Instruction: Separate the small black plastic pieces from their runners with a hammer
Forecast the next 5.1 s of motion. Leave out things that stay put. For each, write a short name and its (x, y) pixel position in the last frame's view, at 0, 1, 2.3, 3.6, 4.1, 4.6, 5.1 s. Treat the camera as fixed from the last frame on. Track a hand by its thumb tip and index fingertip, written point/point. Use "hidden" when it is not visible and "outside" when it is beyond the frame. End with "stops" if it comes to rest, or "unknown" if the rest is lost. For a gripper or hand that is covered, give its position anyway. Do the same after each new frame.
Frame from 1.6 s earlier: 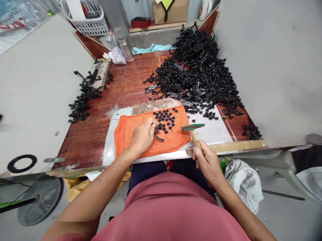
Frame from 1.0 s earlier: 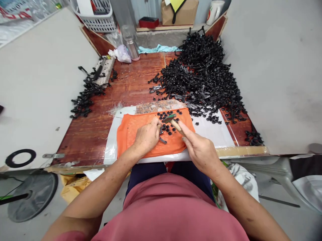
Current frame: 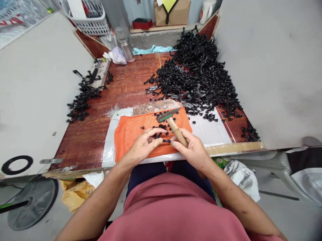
green-headed hammer with wooden handle: (177, 131) (196, 138) (193, 137) (172, 119) (171, 119) (171, 123) (168, 126)
black plastic runner with small pieces: (162, 139) (155, 123) (156, 124) (158, 123) (157, 124) (158, 124) (141, 137)
left hand: (162, 138)/(166, 132) (152, 125)/(150, 131) (157, 126)/(155, 128) (157, 126)/(155, 129) (157, 126)/(156, 128) (158, 126)/(156, 127) (137, 138)/(136, 147)
right hand: (174, 141)/(172, 140) (192, 146)/(190, 146) (195, 145)/(189, 146) (179, 129)/(170, 114) (176, 128)/(167, 115) (176, 128)/(168, 117) (167, 124)/(167, 124)

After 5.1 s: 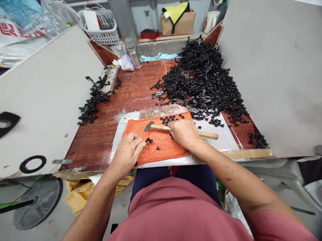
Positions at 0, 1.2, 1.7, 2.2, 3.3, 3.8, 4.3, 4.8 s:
green-headed hammer with wooden handle: (174, 130) (171, 141) (161, 134) (153, 127) (193, 99) (233, 92) (229, 96) (167, 145)
black plastic runner with small pieces: (148, 141) (157, 138) (139, 149) (113, 165) hidden hidden hidden hidden
black plastic runner with small pieces: hidden hidden hidden hidden hidden hidden (217, 95) (169, 115)
left hand: (144, 142)/(142, 150) (156, 144)/(153, 145) (128, 166)/(124, 166) (112, 169)/(110, 177) unknown
right hand: (173, 128)/(172, 128) (180, 151)/(169, 140) unknown

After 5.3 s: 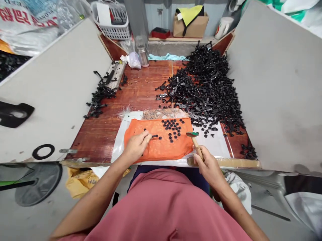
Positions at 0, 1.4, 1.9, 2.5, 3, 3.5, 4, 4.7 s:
green-headed hammer with wooden handle: (197, 147) (170, 141) (170, 142) (193, 147) (188, 149) (188, 149) (183, 140) (183, 139)
black plastic runner with small pieces: (154, 137) (157, 138) (154, 138) (152, 139) (165, 144) stops
left hand: (150, 136)/(147, 143) (154, 139)/(153, 142) (151, 138)/(149, 130) (150, 133)/(148, 139) (165, 137)/(161, 145) (165, 138)/(163, 144) (165, 138)/(164, 142) (165, 138)/(163, 145)
right hand: (195, 154)/(193, 151) (180, 150)/(171, 136) (180, 151)/(171, 136) (198, 156)/(194, 142) (193, 159)/(188, 145) (193, 158)/(188, 144) (190, 150)/(184, 135) (188, 148)/(182, 134)

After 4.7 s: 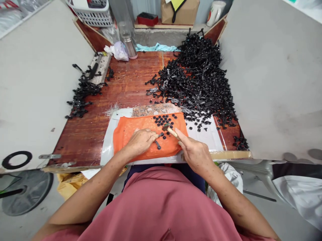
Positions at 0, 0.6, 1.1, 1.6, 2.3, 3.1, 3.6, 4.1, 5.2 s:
green-headed hammer with wooden handle: (175, 135) (176, 138) (181, 145) (187, 151) (188, 151) (175, 141) (181, 137) (181, 141) (205, 145)
black plastic runner with small pieces: (157, 141) (160, 147) (162, 142) (159, 146) (160, 146) (161, 146) (160, 147) (170, 147) hidden
left hand: (157, 135)/(155, 142) (166, 144)/(160, 134) (161, 136)/(162, 126) (159, 136)/(160, 137) (160, 137)/(161, 137) (160, 138)/(161, 136) (159, 139)/(161, 133) (171, 146)/(172, 133) (85, 82)/(76, 77)
right hand: (181, 144)/(175, 129) (169, 142)/(170, 143) (169, 149)/(172, 151) (192, 160)/(189, 146) (191, 160)/(188, 146) (185, 151)/(179, 136) (184, 148)/(178, 132) (174, 145)/(174, 143) (198, 147)/(196, 144)

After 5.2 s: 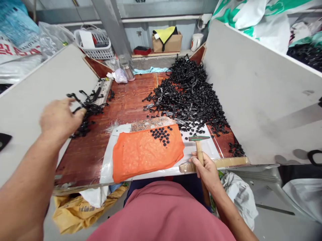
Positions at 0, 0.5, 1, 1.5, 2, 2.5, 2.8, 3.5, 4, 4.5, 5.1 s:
green-headed hammer with wooden handle: (200, 154) (197, 154) (198, 155) (197, 154) (198, 154) (196, 152) (174, 142) (163, 139) (163, 139) (162, 137) (177, 150)
black plastic runner with small pieces: hidden (160, 105) (148, 109) (138, 140) (148, 147) (149, 148) (149, 148) (149, 148) (149, 148) (148, 149) (159, 145)
left hand: (90, 107)/(82, 104) (162, 108)/(160, 104) (151, 106)/(148, 108) (140, 127)/(138, 134) (150, 136)/(148, 144) (151, 138)/(148, 145) (152, 138)/(149, 145) (152, 137)/(149, 144) (151, 138)/(149, 145) (152, 139)/(149, 146) (152, 146)/(153, 140)
right hand: (193, 156)/(192, 154) (192, 157)/(190, 155) (191, 158)/(190, 155) (191, 158)/(191, 155) (191, 158)/(191, 155) (193, 156)/(190, 153) (180, 150)/(175, 138) (172, 146)/(165, 133) (172, 146)/(163, 133) (169, 144)/(162, 132) (166, 153)/(171, 152)

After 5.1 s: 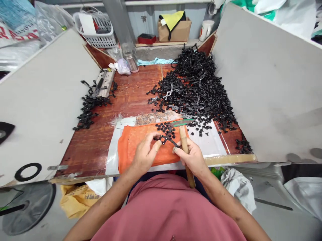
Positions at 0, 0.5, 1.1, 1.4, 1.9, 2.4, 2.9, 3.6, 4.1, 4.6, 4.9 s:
green-headed hammer with wooden handle: (185, 145) (199, 151) (195, 152) (191, 142) (182, 140) (191, 141) (172, 142) (187, 153) (187, 153) (187, 150) (177, 144)
black plastic runner with small pieces: (167, 139) (165, 146) (167, 147) (167, 146) (167, 147) (166, 145) (149, 155) (163, 148) (163, 148) stops
left hand: (159, 140)/(159, 134) (162, 139)/(160, 147) (165, 140)/(163, 146) (166, 140)/(163, 145) (166, 140)/(163, 146) (163, 139)/(159, 147) (148, 149)/(144, 159) (161, 142)/(155, 151) (161, 142)/(157, 151) stops
right hand: (174, 148)/(178, 146) (197, 157)/(194, 153) (199, 160)/(194, 152) (197, 152)/(193, 138) (189, 150)/(184, 135) (188, 146)/(185, 140) (168, 140)/(169, 142) (192, 161)/(187, 150) (191, 161)/(187, 150) (192, 160)/(188, 147) (187, 153)/(179, 138)

